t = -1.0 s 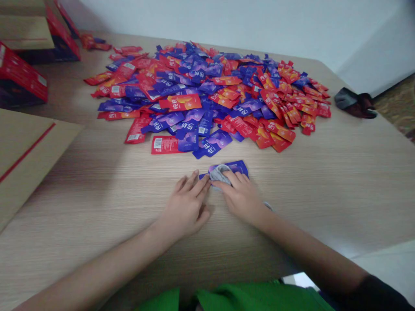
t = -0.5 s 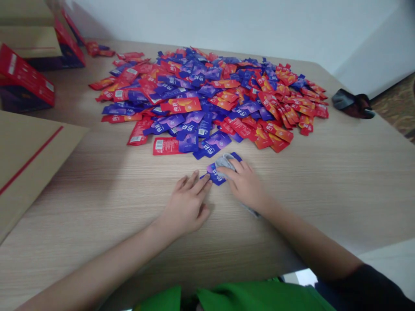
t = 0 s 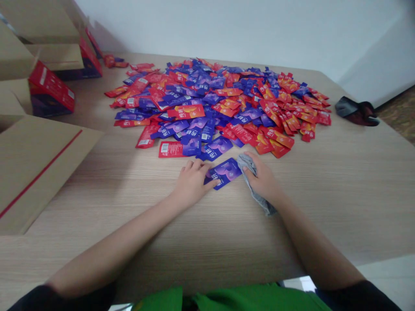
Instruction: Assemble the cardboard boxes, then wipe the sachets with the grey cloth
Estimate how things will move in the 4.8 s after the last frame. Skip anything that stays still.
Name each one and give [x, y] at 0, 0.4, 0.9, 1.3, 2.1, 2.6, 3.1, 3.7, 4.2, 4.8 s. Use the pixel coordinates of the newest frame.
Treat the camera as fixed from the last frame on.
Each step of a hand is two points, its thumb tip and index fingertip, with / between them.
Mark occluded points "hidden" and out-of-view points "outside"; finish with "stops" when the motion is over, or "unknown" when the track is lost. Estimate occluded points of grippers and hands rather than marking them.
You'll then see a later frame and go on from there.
grey cloth: [254, 183] [275, 176] [269, 182] [234, 174] [228, 179] [250, 182] [270, 186] [244, 181] [251, 179] [279, 188]
purple sachet: [224, 173] [236, 177] [233, 194] [224, 193] [222, 192] [231, 189] [237, 194] [223, 179] [224, 179] [224, 173]
left hand: [218, 180]/[215, 167] [220, 182]/[226, 178] [220, 203]/[225, 188] [216, 213]/[216, 192] [214, 213]/[219, 195] [213, 211]/[220, 195] [237, 186]/[254, 189] [221, 192]/[209, 186] [221, 192]/[209, 184] [204, 182]/[204, 184]
right hand: [244, 168]/[242, 154] [269, 159]/[268, 148] [261, 164]/[259, 155] [232, 178]/[230, 163] [230, 182]/[226, 172] [249, 179]/[248, 168] [276, 170]/[271, 161] [246, 180]/[240, 171] [251, 178]/[246, 169] [263, 171]/[264, 162]

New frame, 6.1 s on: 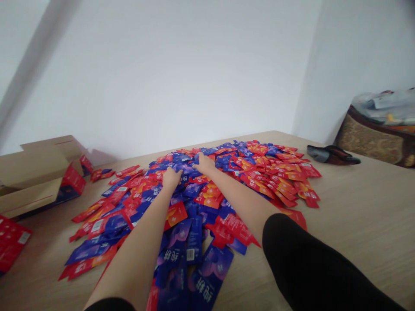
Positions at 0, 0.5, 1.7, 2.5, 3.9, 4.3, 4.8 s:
grey cloth: hidden [313, 283] [313, 283] outside outside outside outside
left hand: [183, 171]/[178, 170] [203, 163]/[199, 163] outside outside outside outside outside

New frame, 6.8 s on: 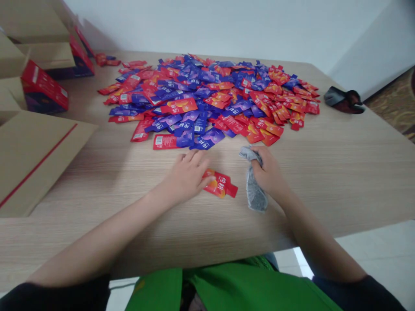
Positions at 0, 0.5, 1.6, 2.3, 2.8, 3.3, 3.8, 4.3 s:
grey cloth: [254, 181] [236, 187] [237, 170] [234, 177] [246, 168] [253, 170] [242, 170] [222, 169]
red and orange sachet: [217, 183] [218, 178] [220, 178] [224, 186] [224, 186] [227, 167] [225, 168] [216, 169]
left hand: [214, 179]/[210, 162] [215, 188]/[213, 166] [205, 194]/[213, 187] [224, 195]/[224, 184] [221, 185]/[233, 182] [218, 182]/[210, 166] [212, 195]/[212, 176] [212, 196]/[213, 176]
right hand: [253, 160]/[247, 153] [237, 169]/[229, 162] [239, 155]/[236, 146] [234, 163]/[226, 155] [248, 151]/[243, 142] [252, 153]/[250, 143] [245, 153]/[243, 145] [224, 157]/[214, 149]

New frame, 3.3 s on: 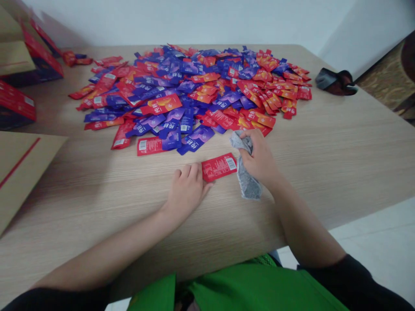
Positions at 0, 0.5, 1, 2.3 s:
grey cloth: [245, 168] [234, 170] [212, 171] [203, 181]
red and orange sachet: [219, 168] [216, 169] [206, 171] [228, 165]
left hand: [211, 184]/[201, 167] [205, 200]/[203, 178] [205, 201]/[205, 179] [203, 200]/[202, 182]
right hand: [243, 150]/[239, 140] [235, 151]/[232, 142] [214, 157]/[202, 150] [201, 171]/[192, 164]

